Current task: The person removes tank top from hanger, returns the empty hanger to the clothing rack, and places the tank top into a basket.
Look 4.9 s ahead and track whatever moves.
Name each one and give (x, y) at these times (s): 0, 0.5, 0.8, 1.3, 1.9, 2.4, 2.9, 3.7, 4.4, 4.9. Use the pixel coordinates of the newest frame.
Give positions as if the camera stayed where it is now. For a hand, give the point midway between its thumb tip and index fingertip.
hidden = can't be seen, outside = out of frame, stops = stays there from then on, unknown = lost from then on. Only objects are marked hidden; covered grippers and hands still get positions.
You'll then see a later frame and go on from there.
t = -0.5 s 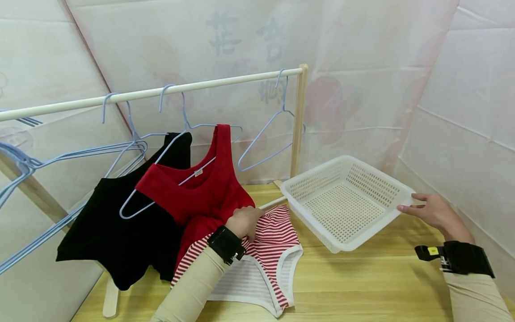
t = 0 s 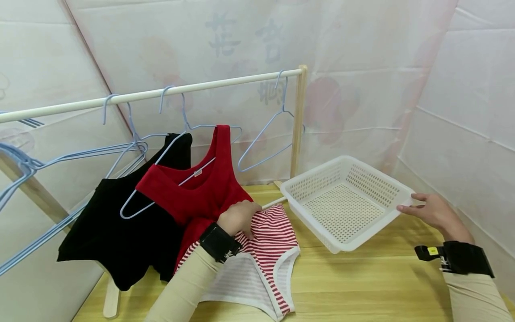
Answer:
red and white striped underwear: (253, 254) (251, 240) (250, 231) (260, 226) (270, 229) (285, 218) (305, 199) (318, 182) (338, 171) hidden
left hand: (260, 232) (255, 216) (256, 205) (266, 195) (279, 199) (294, 188) (305, 174) (316, 157) (332, 150) unknown

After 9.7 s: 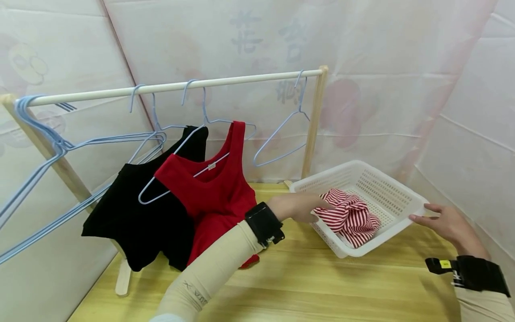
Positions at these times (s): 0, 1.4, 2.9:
left hand: (332, 217) (257, 187) unknown

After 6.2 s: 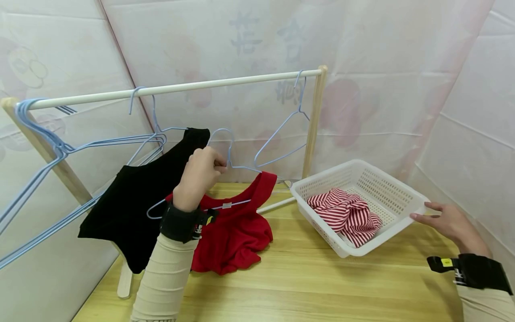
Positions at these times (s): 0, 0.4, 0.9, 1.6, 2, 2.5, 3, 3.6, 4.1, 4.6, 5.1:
red tank top: (229, 227) (232, 232) (234, 233) (233, 232) (233, 232) (233, 233) (232, 233) (233, 233) (235, 233) stops
light blue wire hanger: (223, 183) (229, 196) (231, 202) (228, 203) (228, 203) (229, 204) (228, 204) (232, 206) (235, 208) stops
left hand: (227, 168) (231, 183) (234, 191) (228, 193) (229, 193) (229, 194) (229, 194) (233, 196) (235, 198) stops
right hand: (430, 210) (430, 211) (430, 211) (430, 210) (429, 210) (430, 210) (436, 197) (355, 190) (315, 201) (291, 212) (286, 212)

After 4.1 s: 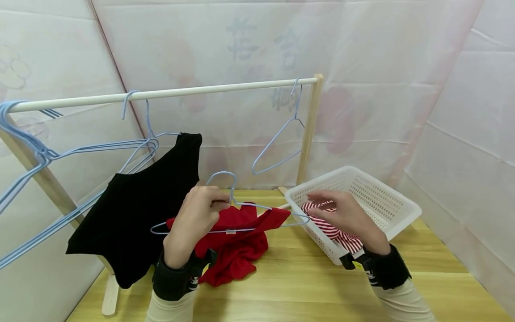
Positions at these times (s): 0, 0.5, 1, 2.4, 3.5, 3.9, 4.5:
light blue wire hanger: (232, 216) (236, 217) (235, 218) (217, 216) (208, 213) stops
left hand: (232, 206) (236, 206) (235, 206) (211, 202) (201, 199) (198, 199) (205, 199)
right hand: (312, 208) (288, 219) (283, 219) (294, 216) (298, 213) (298, 213) (292, 217)

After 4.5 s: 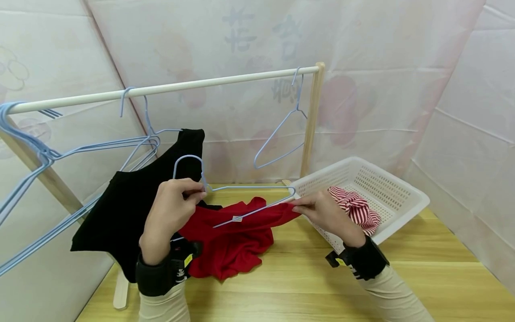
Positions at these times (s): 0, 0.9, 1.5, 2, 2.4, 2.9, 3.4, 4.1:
red tank top: (232, 237) (242, 236) (242, 236) (244, 236) (243, 236) (243, 236) (247, 237) hidden
light blue wire hanger: (212, 207) (238, 207) (240, 205) (244, 203) (242, 196) (243, 184) (246, 162) hidden
left hand: (207, 195) (238, 197) (241, 194) (246, 192) (244, 183) (247, 169) (250, 145) unknown
right hand: (295, 210) (279, 228) (277, 230) (280, 228) stops

